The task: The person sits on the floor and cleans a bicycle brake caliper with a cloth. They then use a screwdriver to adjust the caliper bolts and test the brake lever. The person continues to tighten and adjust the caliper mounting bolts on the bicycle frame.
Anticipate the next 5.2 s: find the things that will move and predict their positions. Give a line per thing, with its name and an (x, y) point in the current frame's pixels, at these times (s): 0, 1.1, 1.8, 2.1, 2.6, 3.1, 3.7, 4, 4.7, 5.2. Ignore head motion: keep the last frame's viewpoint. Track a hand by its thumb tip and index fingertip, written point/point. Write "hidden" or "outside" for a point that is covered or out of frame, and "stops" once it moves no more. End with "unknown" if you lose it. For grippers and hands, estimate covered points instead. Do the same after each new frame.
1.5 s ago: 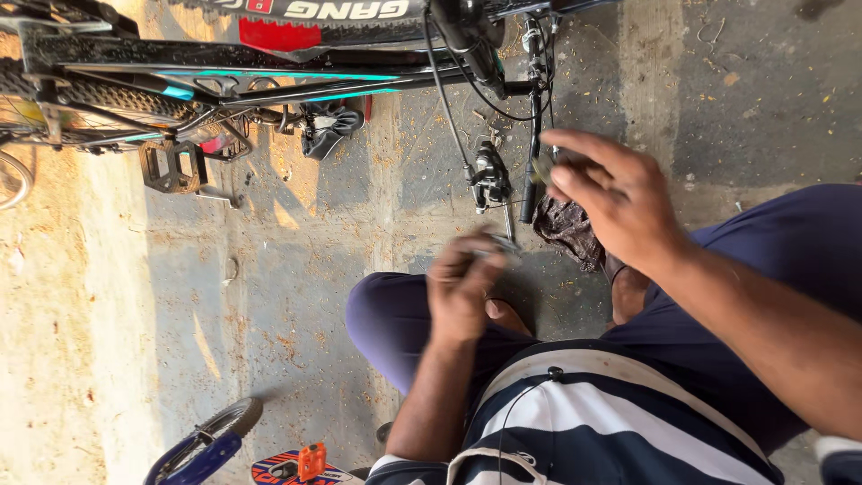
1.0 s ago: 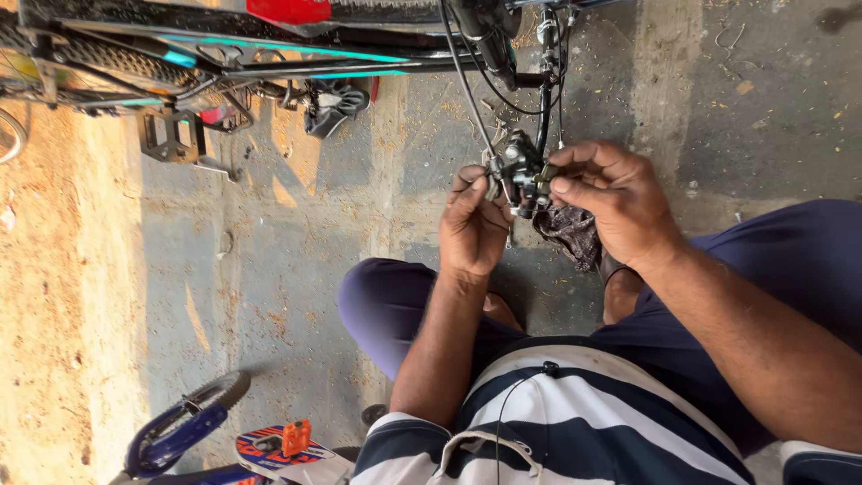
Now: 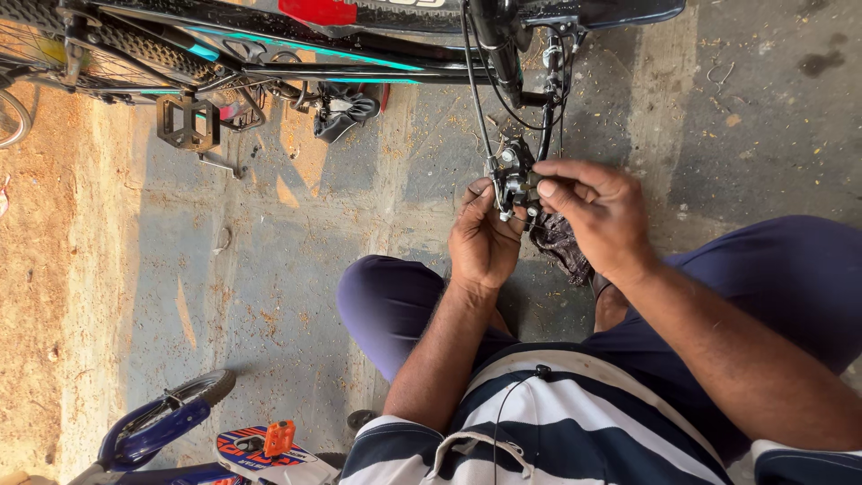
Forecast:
black brake caliper with cable: (515, 175) (519, 177) (525, 172) (526, 171) (518, 179) (501, 189) (491, 187) (489, 186) (491, 186) (477, 191)
small olive brake pad: (531, 185) (531, 194) (526, 193) (549, 183) hidden hidden hidden hidden hidden (502, 197)
black caliper side cover: hidden hidden hidden hidden hidden (509, 233) (495, 226) (493, 227) (520, 232) (570, 195)
left hand: (486, 190)/(488, 181) (505, 185)/(506, 179) (513, 185)/(516, 181) (512, 183)/(515, 180) (498, 190)/(499, 185) (488, 240)/(486, 234) (486, 232)/(480, 218) (485, 233)/(477, 219) (478, 237)/(478, 218) (501, 227)/(462, 220)
right hand: (542, 189)/(539, 171) (532, 215)/(537, 177) (530, 208)/(536, 184) (545, 203)/(547, 178) (560, 189)/(545, 160) (545, 230)/(553, 204) (494, 275)/(515, 217) (500, 250)/(510, 213) (533, 236)/(525, 217) (581, 195)/(573, 177)

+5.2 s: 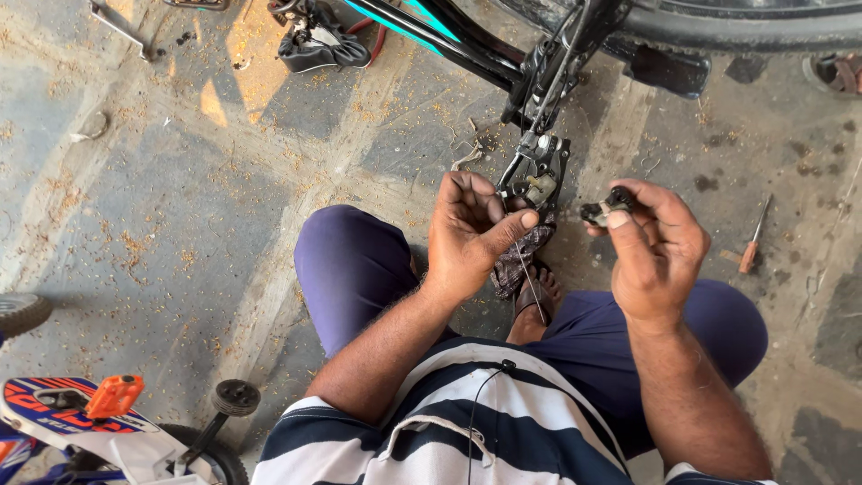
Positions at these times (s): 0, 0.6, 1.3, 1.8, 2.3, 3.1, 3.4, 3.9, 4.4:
black brake caliper with cable: (539, 172) (537, 161) (546, 167) (549, 171) (553, 178) (546, 179) (544, 174) (543, 171) (471, 198)
black caliper side cover: (606, 207) (587, 158) (550, 170) (552, 169) (561, 176) (555, 180) (550, 180) hidden hidden
left hand: (527, 216)/(490, 198) (523, 198)/(518, 150) (545, 196)/(546, 164) (557, 198)/(556, 166) (537, 177)/(559, 165) (546, 173)/(558, 173) (543, 179)/(552, 166) (538, 183)/(541, 174) (461, 207)/(466, 170)
right hand: (617, 210)/(616, 193) (595, 162)/(605, 138) (552, 184)/(559, 179) (553, 182)/(564, 183) (559, 196)/(561, 202) (567, 190)/(568, 205) (562, 193)/(570, 212) (549, 206)/(559, 218) (784, 236)/(831, 232)

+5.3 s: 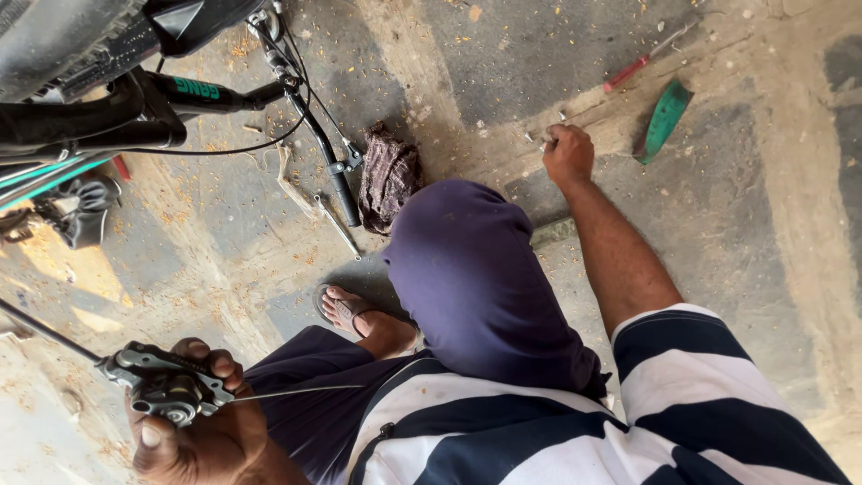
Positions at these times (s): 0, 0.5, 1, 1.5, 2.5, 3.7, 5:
black brake caliper with cable: (164, 383) (167, 388) (177, 381) (232, 281) (235, 286) (237, 286) (188, 331)
small silver bolt: hidden (550, 165) (565, 140) (504, 170) (227, 306) (267, 252) hidden
left hand: (150, 428)/(155, 366) (142, 433)/(155, 369) (161, 425)/(162, 357) (259, 306)/(228, 281) (262, 304)/(233, 273) (265, 310)/(247, 276) (178, 348)/(185, 348)
right hand: (541, 129)/(540, 114) (538, 155)/(542, 146) (560, 131)/(564, 122) (535, 65)/(539, 54) (236, 298)/(215, 299) (272, 247)/(254, 236) (524, 125)/(537, 113)

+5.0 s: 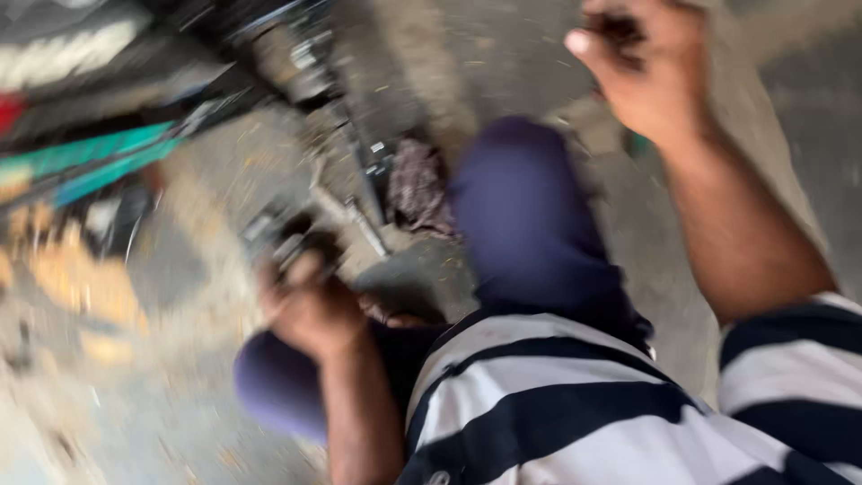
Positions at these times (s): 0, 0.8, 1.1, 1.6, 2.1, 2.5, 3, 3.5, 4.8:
black brake caliper with cable: (290, 240) (275, 270) (291, 256) (329, 213) (343, 194) (341, 195) (333, 197) (341, 193) (344, 197)
silver L-shaped Allen key: hidden (585, 136) (576, 87) (552, 89) (380, 173) (374, 183) (374, 180) (403, 171) (395, 180)
left hand: (279, 257)/(286, 255) (280, 287)/(252, 264) (299, 276)/(265, 246) (357, 216)/(328, 211) (372, 195)/(327, 188) (369, 195)/(324, 185) (363, 194)/(320, 188) (370, 190)/(321, 181) (375, 195)/(321, 187)
right hand: (576, 45)/(586, 33) (580, 133)/(588, 130) (573, 94)/(572, 89) (555, 99)/(546, 79) (406, 169)/(388, 158) (404, 175)/(387, 176) (417, 208)/(400, 173) (421, 180)/(424, 132) (426, 212)/(422, 157)

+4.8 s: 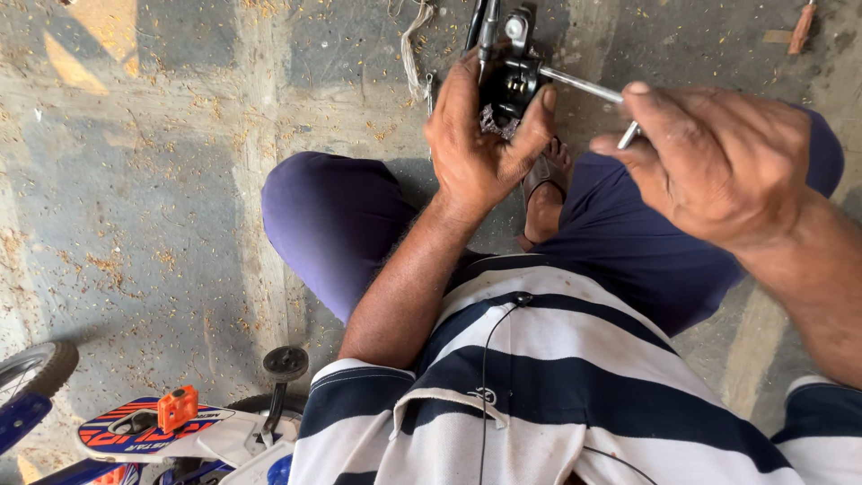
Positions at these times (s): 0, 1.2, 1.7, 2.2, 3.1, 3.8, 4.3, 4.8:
black brake caliper with cable: (512, 74) (513, 63) (485, 65) (452, 84) (521, 79) (544, 51) (561, 50) (557, 49)
silver L-shaped Allen key: (593, 92) (589, 70) outside (722, 154) hidden (661, 124) (596, 112) (641, 110)
left hand: (547, 94)/(497, 45) (547, 84)/(497, 38) (480, 101)/(479, 72) (423, 94)/(460, 69) (482, 75)/(528, 52) (501, 41)/(553, 19) (527, 54)/(560, 20) (538, 51)/(555, 15)
right hand: (603, 148)/(641, 86) (633, 59)/(631, 74) (838, 34)/(836, 43) (743, 139)/(759, 121) (718, 69)/(731, 60) (651, 129)/(666, 105) (570, 101)/(582, 73) (631, 118)/(637, 93)

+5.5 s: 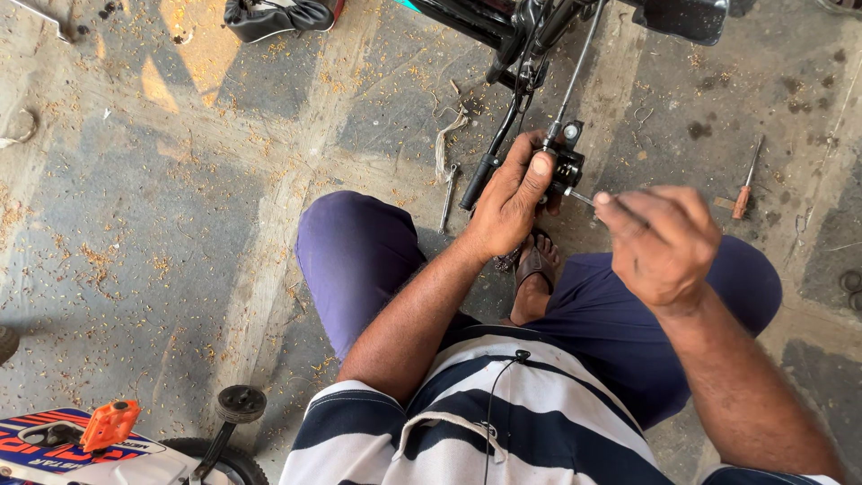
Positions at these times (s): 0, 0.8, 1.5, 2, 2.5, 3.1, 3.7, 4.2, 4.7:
black brake caliper with cable: (563, 162) (557, 161) (546, 163) stops
silver L-shaped Allen key: (586, 201) (599, 208) (589, 210) (591, 207) (594, 210) (603, 207) (595, 207) (589, 209) (589, 210)
left hand: (543, 156)/(556, 139) (536, 156)/(547, 137) (526, 156)/(537, 136) (532, 159)/(537, 135) (537, 160)/(545, 147) (557, 172)/(545, 153) (527, 155)/(545, 150) stops
right hand: (609, 204)/(603, 194) (641, 217)/(628, 204) (635, 216)/(620, 220) (620, 226)/(619, 212) (635, 197)/(621, 201) (618, 225)/(626, 203) (641, 201)/(631, 193) (622, 228)/(621, 215) (638, 215)/(640, 207)

